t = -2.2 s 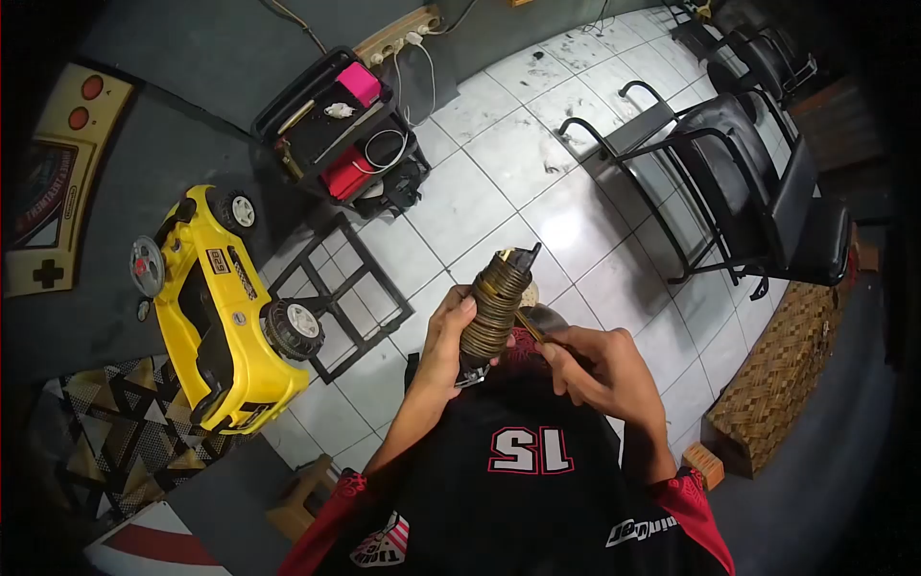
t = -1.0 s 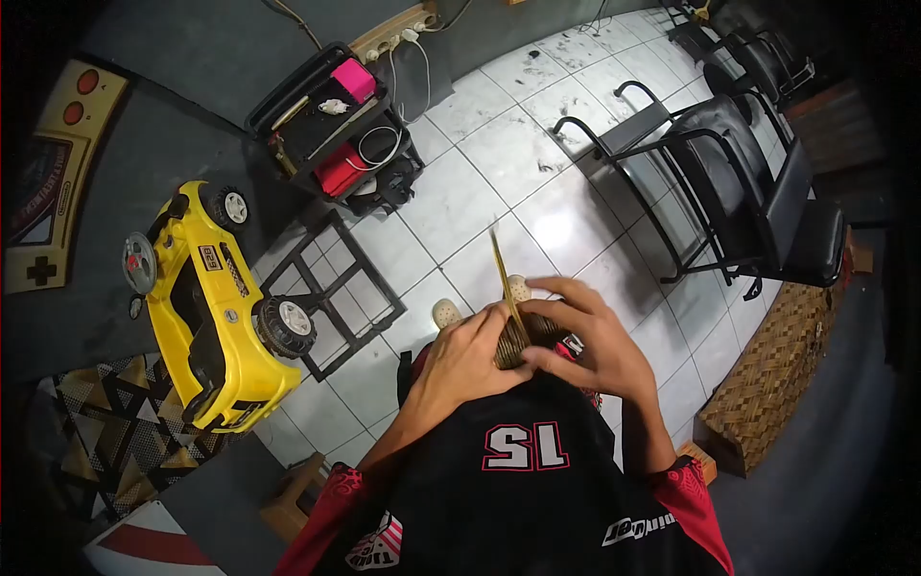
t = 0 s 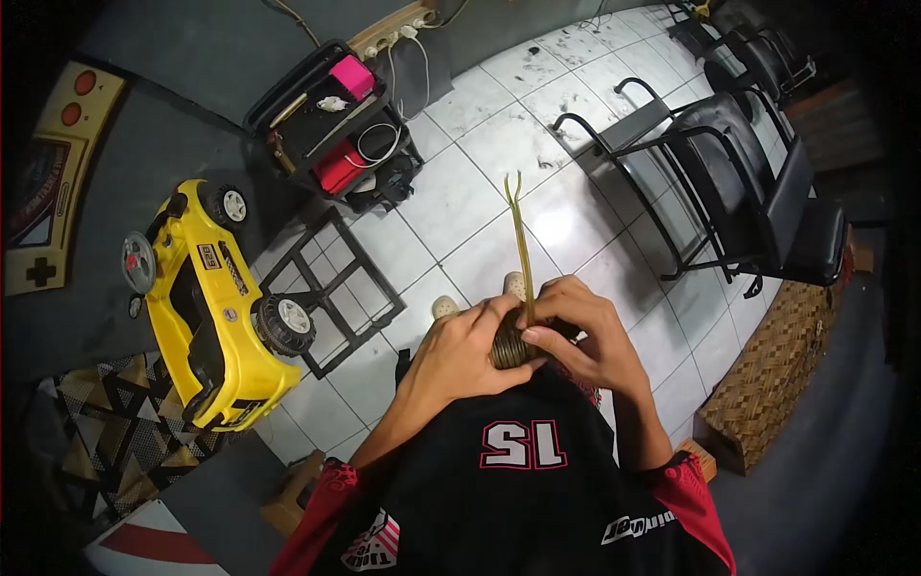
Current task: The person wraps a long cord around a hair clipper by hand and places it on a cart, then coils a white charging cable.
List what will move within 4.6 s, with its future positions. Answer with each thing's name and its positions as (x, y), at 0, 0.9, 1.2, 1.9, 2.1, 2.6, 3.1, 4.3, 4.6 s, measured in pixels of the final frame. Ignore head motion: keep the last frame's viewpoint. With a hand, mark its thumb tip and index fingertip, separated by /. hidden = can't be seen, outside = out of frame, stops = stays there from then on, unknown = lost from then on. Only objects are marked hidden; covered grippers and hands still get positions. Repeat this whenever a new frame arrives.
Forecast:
gold hair clipper with wrapped cord: (514, 341) (511, 343) (529, 355) (554, 341) (559, 329) (583, 302) (498, 245) (496, 260) (397, 206)
left hand: (531, 359)/(510, 302) (526, 379)/(520, 324) (529, 388)/(528, 323) (561, 370)/(543, 313) (569, 355)/(545, 294) (607, 326)/(597, 252) (532, 249)/(503, 232) (508, 263)/(477, 228) (386, 201)/(378, 174)
right hand: (530, 338)/(528, 319) (549, 365)/(543, 307) (537, 323)/(528, 312) (543, 297)/(537, 285) (554, 269)/(550, 263) (589, 254)/(577, 248) (579, 251)/(569, 256) (505, 253)/(499, 246) (362, 181)/(378, 173)

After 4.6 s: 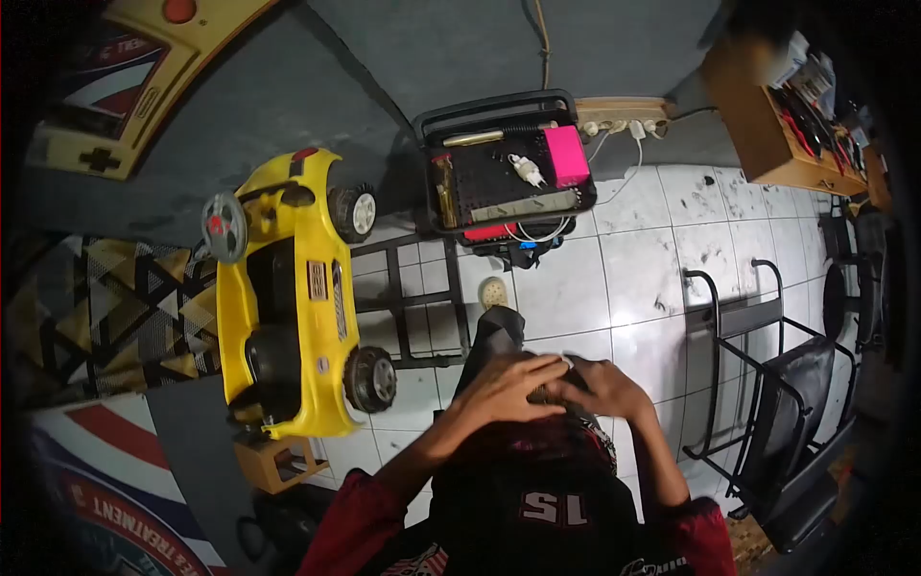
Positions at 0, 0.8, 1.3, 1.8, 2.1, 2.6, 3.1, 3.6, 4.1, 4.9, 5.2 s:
gold hair clipper with wrapped cord: (554, 386) (469, 188) stops
white charger with wound cord: (527, 170) (527, 170) (527, 170) (527, 170) (524, 165) (490, 192) (508, 188) stops
left hand: (559, 413)/(563, 367) (459, 201)/(457, 194) (455, 200)/(452, 194) (461, 205)/(450, 194) (467, 191)/(455, 178) (502, 208)/(495, 175) (510, 212)/(499, 192) (490, 244)/(486, 229) (540, 294)/(543, 270) (645, 191)/(641, 191) (627, 147)/(624, 149)
right hand: (552, 389)/(563, 362) (466, 189)/(477, 203) (462, 198)/(481, 202) (465, 194)/(479, 189) (515, 170)/(529, 151) (507, 211)/(511, 180) (517, 211)/(523, 169) (515, 261)/(526, 244) (563, 291)/(574, 273) (677, 212)/(677, 212) (636, 138)/(646, 144)

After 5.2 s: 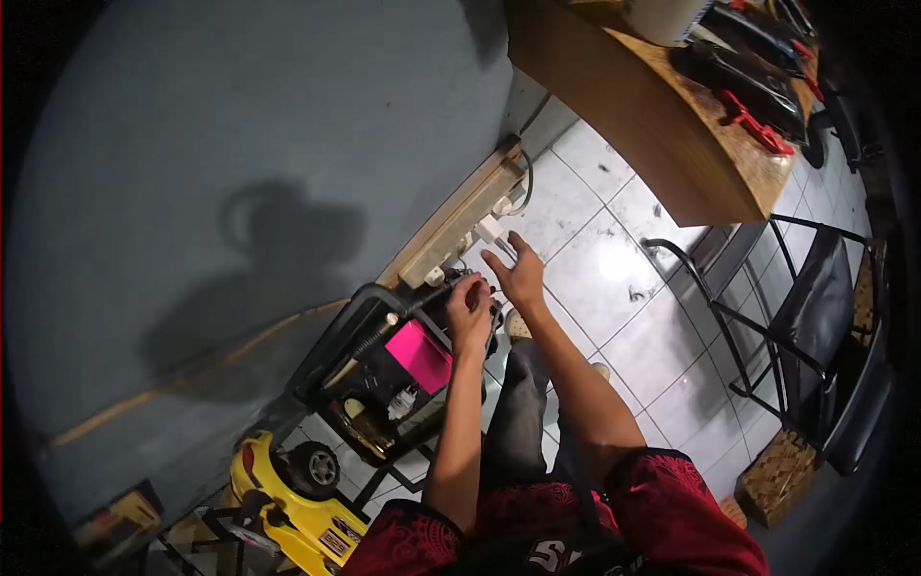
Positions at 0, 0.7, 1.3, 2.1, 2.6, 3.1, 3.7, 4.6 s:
white USB power adapter: (488, 229) (506, 280) (582, 501) (450, 460) (419, 420) (410, 406) stops
white charging cable: (495, 323) (472, 334) (519, 400) hidden hidden hidden hidden (601, 466)
left hand: (485, 282)/(484, 276) (525, 280)/(519, 293) (600, 501)/(599, 484) (462, 465)/(441, 451) (420, 425)/(404, 417) (397, 411)/(380, 396) (514, 454)/(508, 427) (568, 414)/(574, 389)
right hand: (490, 251)/(510, 236) (521, 307)/(529, 280) (614, 502)/(619, 495) (448, 467)/(442, 444) (429, 410)/(442, 400) (406, 401)/(412, 390) (472, 448)/(468, 427) (661, 500)/(658, 502)

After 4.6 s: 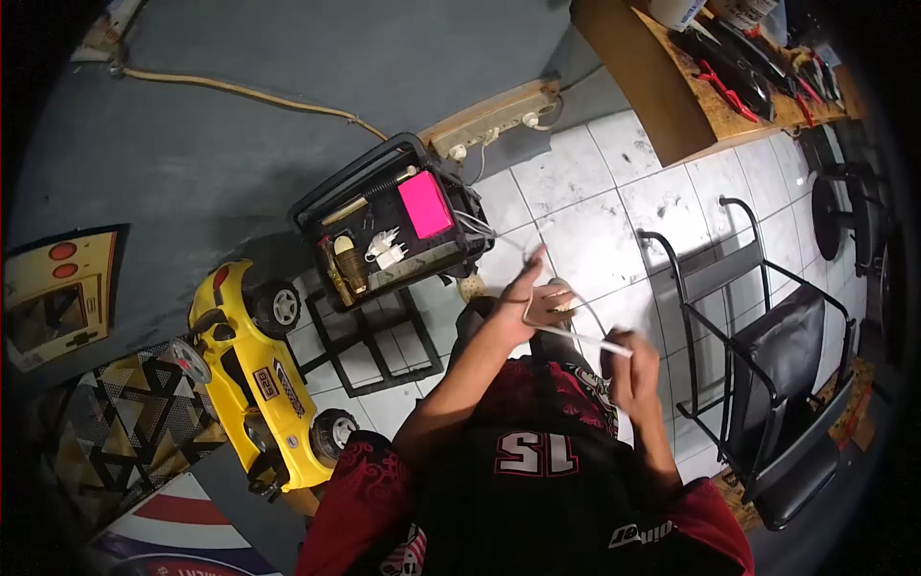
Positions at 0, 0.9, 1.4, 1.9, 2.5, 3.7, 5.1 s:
white charging cable: (554, 330) (511, 401) (538, 424) (411, 501) (373, 507) (378, 456) (425, 462)
left hand: (539, 256)/(547, 252) (294, 309)/(310, 271) (503, 397)/(512, 376) (427, 481)/(437, 485) (353, 472)/(381, 476) (285, 477)/(302, 474) (332, 465)/(350, 478)
right hand: (610, 351)/(606, 356) (637, 421)/(633, 418) (610, 397)/(597, 391) (468, 512)/(472, 498) (450, 513)/(452, 506) (566, 478)/(563, 471) (578, 453)/(585, 445)

